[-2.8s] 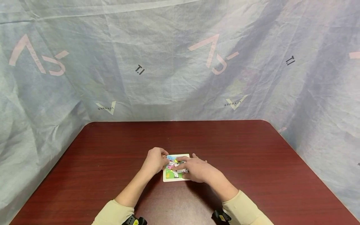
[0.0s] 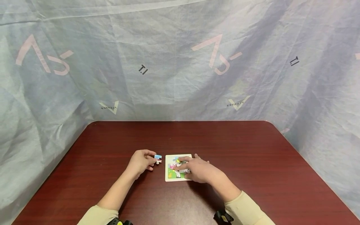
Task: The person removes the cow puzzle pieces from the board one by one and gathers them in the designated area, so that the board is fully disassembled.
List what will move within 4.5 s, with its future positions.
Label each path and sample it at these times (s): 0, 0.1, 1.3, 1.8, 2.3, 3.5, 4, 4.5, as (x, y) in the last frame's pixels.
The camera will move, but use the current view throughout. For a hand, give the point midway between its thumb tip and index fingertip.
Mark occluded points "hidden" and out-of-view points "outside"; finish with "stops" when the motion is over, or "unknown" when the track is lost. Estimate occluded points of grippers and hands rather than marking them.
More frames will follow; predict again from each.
blue and pink corner puzzle piece: (158, 159) (157, 159) (134, 160) (131, 161) stops
left hand: (158, 158) (157, 158) (134, 160) (130, 160) (130, 160) (174, 159) (176, 162) (177, 162)

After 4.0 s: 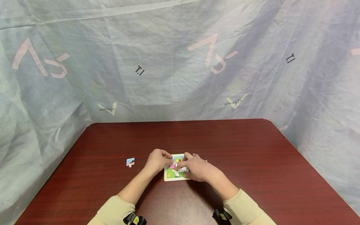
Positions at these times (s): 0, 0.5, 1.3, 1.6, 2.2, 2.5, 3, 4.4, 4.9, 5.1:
blue, green and yellow edge puzzle piece: (177, 159) (178, 159) (178, 159) (178, 159) (178, 158) (178, 158) (178, 158) (157, 159) (150, 160) (148, 160)
left hand: (175, 161) (175, 161) (176, 161) (176, 161) (175, 160) (175, 160) (176, 159) (155, 158) (147, 160) (145, 160)

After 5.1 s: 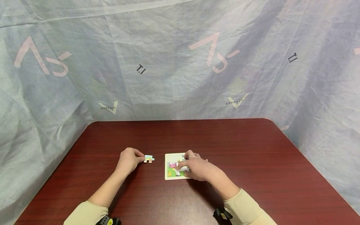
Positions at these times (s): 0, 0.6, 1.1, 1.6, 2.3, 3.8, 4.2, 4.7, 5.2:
left hand: (146, 159) (145, 159) (146, 159) (156, 160) (176, 162) (184, 159) (184, 159) (185, 158) (186, 156)

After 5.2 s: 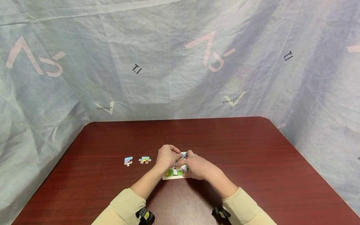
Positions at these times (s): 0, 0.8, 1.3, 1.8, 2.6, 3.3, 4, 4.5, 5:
blue, black and white corner puzzle piece: (184, 156) (183, 156) (180, 155) (171, 155) (160, 158) (158, 160) (158, 161) hidden hidden
left hand: (183, 155) (183, 153) (179, 152) (171, 153) (159, 155) (157, 157) (159, 157) (167, 163) (169, 165)

